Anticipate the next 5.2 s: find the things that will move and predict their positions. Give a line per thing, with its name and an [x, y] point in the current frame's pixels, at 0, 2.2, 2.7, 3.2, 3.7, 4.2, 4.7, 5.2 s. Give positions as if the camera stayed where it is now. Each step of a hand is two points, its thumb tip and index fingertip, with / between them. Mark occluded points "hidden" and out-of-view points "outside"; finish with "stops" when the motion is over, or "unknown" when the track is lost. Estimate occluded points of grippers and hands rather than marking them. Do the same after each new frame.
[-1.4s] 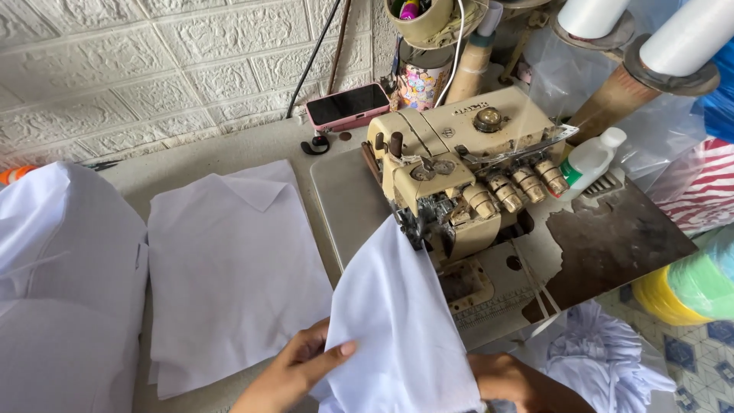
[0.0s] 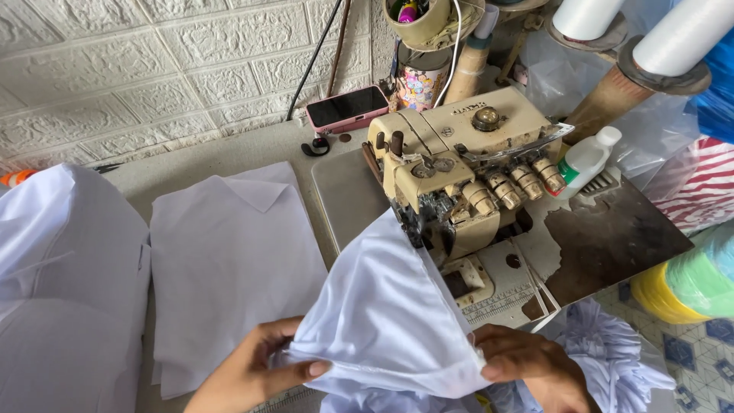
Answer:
right hand: outside/[490, 370] [365, 316]/[350, 311] [359, 320]/[343, 317] [352, 321]/[342, 321] [338, 318]/[330, 318] [329, 317]/[322, 307] [325, 311]/[317, 307] [328, 313]/[308, 302]

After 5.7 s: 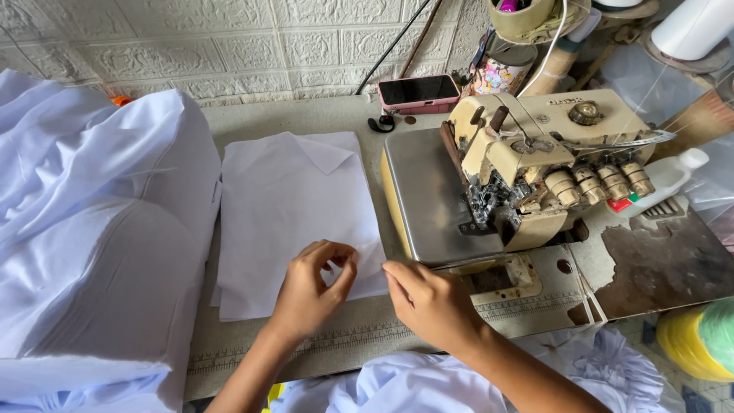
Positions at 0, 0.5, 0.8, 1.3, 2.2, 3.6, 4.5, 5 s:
white fabric piece: [298, 218] [301, 213] [292, 201] [297, 210] [284, 40] [429, 325] [449, 331] [459, 314]
left hand: [354, 261]/[357, 264] [279, 191]/[286, 203] [317, 225]/[321, 226] [274, 279]/[273, 263] [126, 73]/outside [470, 259]/[470, 220] [417, 351]/[433, 364] [403, 376]/[416, 354]
right hand: [393, 272]/[384, 265] [413, 297]/[393, 288] [363, 260]/[343, 220] [368, 209]/[364, 208] [425, 8]/outside [481, 289]/[484, 281] [504, 382]/[499, 383] [511, 360]/[509, 356]

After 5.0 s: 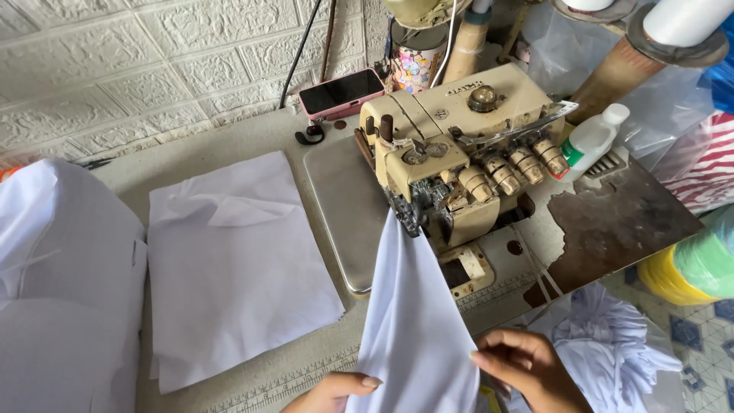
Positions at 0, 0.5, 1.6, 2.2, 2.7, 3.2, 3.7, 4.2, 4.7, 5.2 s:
white fabric piece: [413, 327] [371, 269] [478, 345] outside [379, 351] [404, 356] [405, 342] [416, 334] [424, 333] [372, 274]
left hand: outside/[369, 385] [379, 344]/[389, 291] [380, 341]/[390, 329] [338, 403]/outside [240, 296]/[260, 281] [411, 295]/[404, 251] [397, 284]/[372, 239] [392, 367]/[388, 368] outside/[396, 388] [389, 333]/[376, 327]
right hand: [477, 360]/[475, 355] [431, 239]/[429, 242] [560, 338]/[564, 314] outside/[365, 369] [443, 269]/[441, 254] [434, 290]/[445, 257] [458, 347]/[458, 345] [477, 361]/[470, 368] [484, 364]/[485, 372] [429, 250]/[425, 243]

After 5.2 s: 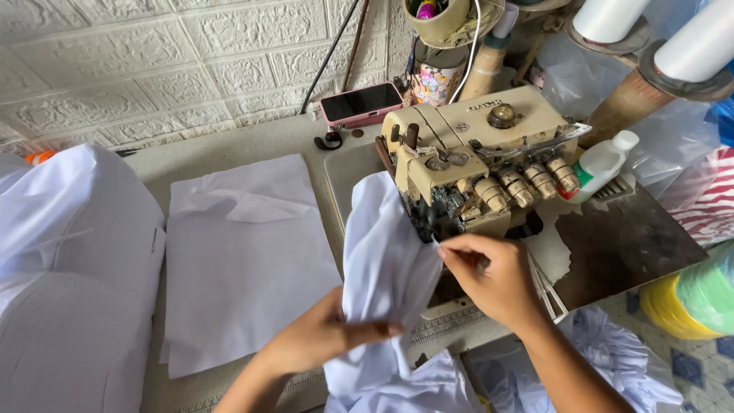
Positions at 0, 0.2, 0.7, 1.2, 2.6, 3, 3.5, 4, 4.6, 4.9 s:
white fabric piece: [384, 275] [372, 251] [446, 335] [491, 354] [428, 325] [410, 345] [385, 292] [404, 330] [403, 292] [395, 280]
left hand: [399, 332]/[386, 327] [388, 286]/[371, 287] [433, 397]/[439, 375] [421, 390]/[403, 398] [414, 331]/[418, 317] [320, 337]/[331, 348] [364, 223]/[361, 218] [408, 299]/[380, 280] [436, 308]/[393, 236] [432, 287]/[403, 209]
right hand: [441, 257]/[436, 250] [444, 247]/[440, 241] [468, 248]/[473, 269] [560, 285]/[561, 305] [431, 324]/[426, 318] [506, 307]/[474, 297] [443, 305]/[431, 300] [437, 319]/[439, 261] [457, 307]/[455, 260] [446, 301]/[447, 263]

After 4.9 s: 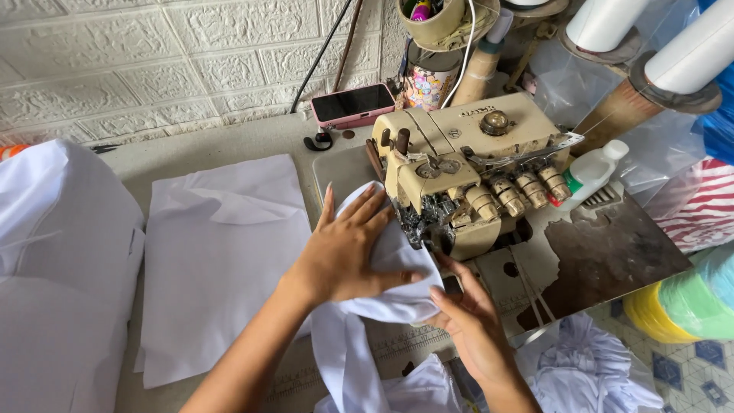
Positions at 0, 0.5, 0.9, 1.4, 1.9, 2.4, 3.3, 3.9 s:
white fabric piece: [384, 275] [365, 257] [352, 253] [345, 280] [402, 342] [375, 321] [390, 304] [388, 310]
left hand: [421, 283]/[394, 204] [319, 280]/[309, 254] [320, 287]/[321, 291] [363, 373]/[377, 375] [367, 366]/[371, 361] [291, 323]/[291, 344] [322, 337]/[346, 326] [319, 358]/[329, 355]
right hand: [434, 297]/[436, 259] [472, 290]/[464, 281] [401, 271]/[384, 264] [397, 280]/[386, 318] outside/[437, 388] [462, 402]/[443, 338] [469, 390]/[468, 322] outside/[442, 396]

